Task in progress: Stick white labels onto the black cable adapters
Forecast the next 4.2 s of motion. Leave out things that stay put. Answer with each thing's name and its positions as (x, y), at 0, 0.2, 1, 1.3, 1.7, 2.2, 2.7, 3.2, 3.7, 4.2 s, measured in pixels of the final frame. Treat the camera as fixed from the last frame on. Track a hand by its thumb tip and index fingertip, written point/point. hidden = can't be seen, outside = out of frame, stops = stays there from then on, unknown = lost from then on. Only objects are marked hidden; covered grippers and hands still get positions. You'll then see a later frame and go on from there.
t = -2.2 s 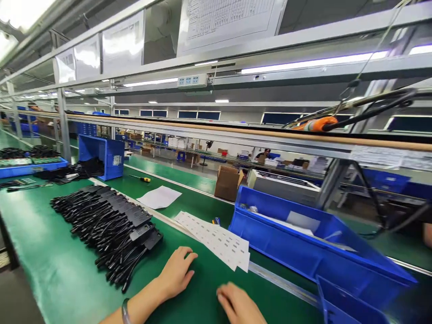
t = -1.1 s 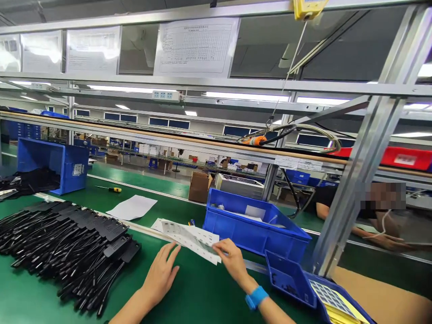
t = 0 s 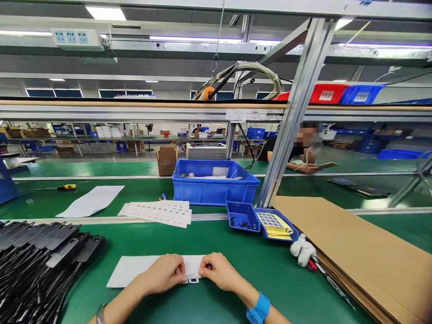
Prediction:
white label backing sheet: (159, 270) (161, 271) (159, 273) (159, 272) (166, 268) (167, 267) (169, 264) (168, 266) (170, 264) (171, 260)
left hand: (181, 277)/(182, 278) (173, 278)/(175, 282) (165, 283)/(167, 283) (159, 280)/(160, 284) (158, 275)/(161, 281) (145, 275)/(146, 281) (132, 284)/(129, 290) (122, 286)/(120, 293) (135, 276)/(137, 279) (147, 267)/(144, 274)
right hand: (203, 274)/(201, 278) (206, 279)/(203, 281) (192, 272)/(191, 276) (194, 270)/(191, 276) (177, 277)/(173, 279) (171, 277)/(168, 279) (163, 274)/(160, 278) (163, 274)/(160, 279) (162, 272)/(161, 278) (167, 268)/(169, 267)

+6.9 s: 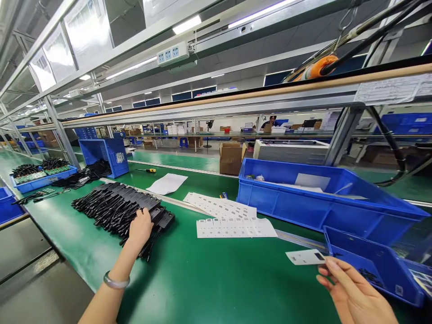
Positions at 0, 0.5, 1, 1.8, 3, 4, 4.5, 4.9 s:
white label backing sheet: (236, 229) (236, 229) (236, 229) (236, 229) (236, 229) (239, 242) (231, 233) (232, 231)
black cable adapter: (144, 217) (235, 249) (262, 291) (267, 301) (260, 291) (334, 286) stops
white label: (305, 257) (276, 272) (268, 289) (270, 300) (260, 287) (334, 285) stops
white label: hidden hidden hidden hidden hidden (269, 256) (292, 232) (279, 259)
left hand: (150, 222)/(148, 215) (242, 255)/(237, 255) (276, 311)/(268, 285) (276, 308)/(274, 290) (259, 276)/(263, 277) (229, 253)/(229, 240) (215, 239)/(214, 225) (172, 216)/(172, 220)
right hand: (325, 262)/(324, 261) (292, 267)/(289, 269) (274, 273)/(275, 280) (271, 279)/(273, 285) (254, 298)/(255, 261) (279, 247)/(271, 242) (303, 239)/(301, 240) (295, 264)/(293, 265)

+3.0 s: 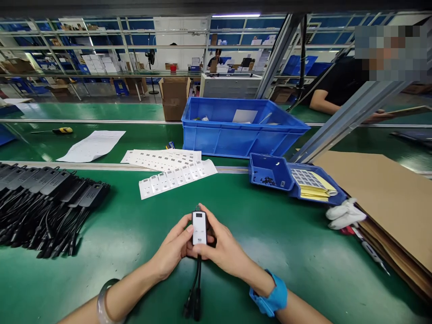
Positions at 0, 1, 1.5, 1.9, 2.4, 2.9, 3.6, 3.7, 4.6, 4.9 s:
white label backing sheet: (178, 178) (182, 191) (175, 185) stops
black cable adapter: (199, 230) (251, 199) stops
black cable adapter: hidden hidden hidden (86, 197) (124, 188) (183, 223) (199, 239) stops
white label: (199, 228) (251, 198) stops
white label: hidden (208, 193) (227, 168) (215, 197) (208, 207) (208, 220) (200, 238) stops
left hand: (197, 224)/(202, 217) (173, 205)/(173, 192) (157, 198)/(155, 184) (91, 193)/(97, 195) (130, 192)/(124, 179) (189, 230)/(186, 214) (205, 261)/(200, 225) (205, 260)/(200, 226) (206, 254)/(201, 227) (206, 249)/(201, 229)
right hand: (193, 243)/(196, 206) (216, 183)/(210, 180) (235, 172)/(233, 172) (228, 199)/(226, 197) (220, 206)/(219, 205) (222, 210)/(218, 214) (200, 221)/(202, 226) (200, 222)/(201, 226) (201, 223)/(201, 226) (200, 222)/(199, 218)

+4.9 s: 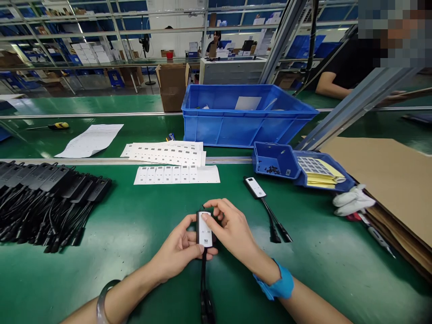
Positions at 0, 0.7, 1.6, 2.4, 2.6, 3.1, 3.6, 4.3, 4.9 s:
white label backing sheet: (177, 175) (177, 175) (177, 175) (173, 182) (172, 181) (165, 172) stops
black cable adapter: (204, 230) (196, 227) hidden (242, 187) stops
black cable adapter: hidden hidden hidden hidden hidden (80, 192) (118, 184) (192, 221) (199, 229)
white label: (205, 229) (196, 225) hidden (242, 186) stops
white label: hidden hidden hidden (192, 182) (191, 182) (209, 189) (211, 197) (205, 217) (201, 229)
left hand: (212, 240)/(206, 221) (201, 223)/(198, 216) (180, 202)/(178, 186) (179, 203)/(177, 188) (179, 204)/(176, 188) (97, 191)/(101, 186) (120, 189)/(118, 182) (201, 240)/(196, 209) (206, 247)/(203, 214)
right hand: (205, 214)/(203, 210) (198, 223)/(192, 200) (227, 188)/(218, 175) (191, 175)/(194, 170) (194, 173)/(194, 173) (223, 189)/(222, 186) (223, 196)/(222, 194) (212, 204)/(213, 209) (201, 213)/(203, 216)

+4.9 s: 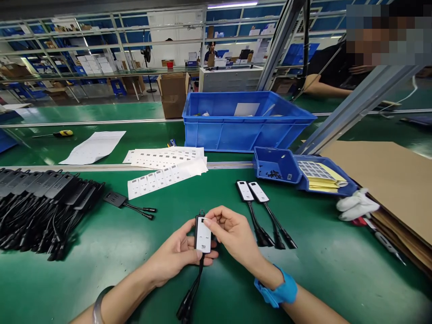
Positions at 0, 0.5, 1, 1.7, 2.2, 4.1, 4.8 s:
black cable adapter: (202, 235) (203, 236) (203, 236) (195, 231) (218, 196) (236, 188) (236, 188)
black cable adapter: (115, 199) (115, 199) (115, 199) (115, 199) (115, 199) (177, 209) (200, 231)
white label: (204, 235) (205, 235) (204, 235) (195, 229) (218, 195) (236, 188) (236, 188)
white label: hidden hidden hidden hidden hidden (218, 213) (207, 228)
left hand: (210, 254)/(206, 220) (210, 249)/(206, 221) (209, 249)/(207, 224) (199, 227)/(199, 215) (180, 210)/(177, 193) (197, 226)/(185, 209) (206, 255)/(202, 221)
right hand: (204, 219)/(206, 222) (205, 219)/(206, 223) (205, 219)/(208, 210) (199, 228)/(193, 210) (217, 203)/(216, 184) (225, 206)/(224, 204) (210, 212)/(213, 217)

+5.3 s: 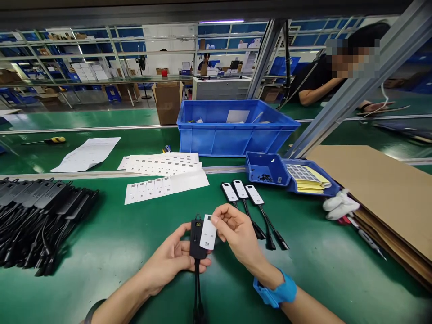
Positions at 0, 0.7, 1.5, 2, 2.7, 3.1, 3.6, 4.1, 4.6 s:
black cable adapter: (198, 239) (198, 240) (199, 240) (199, 242) (200, 242) (202, 243) (195, 237) (193, 229) (225, 191)
white label: (209, 232) (211, 231) (203, 239) (201, 242) (202, 241) (202, 242) (194, 235) (192, 226) (225, 188)
left hand: (199, 264)/(200, 229) (201, 262)/(202, 231) (204, 263)/(203, 231) (206, 258)/(202, 231) (208, 260)/(203, 232) (208, 257)/(203, 232) (194, 229)/(197, 223) (188, 224)/(189, 212) (164, 212)/(161, 197)
right hand: (212, 216)/(215, 222) (213, 214)/(216, 220) (203, 224)/(206, 227) (201, 227)/(204, 229) (201, 226)/(205, 230) (202, 226)/(204, 216) (186, 255)/(191, 209) (190, 241)/(190, 206) (222, 199)/(215, 182)

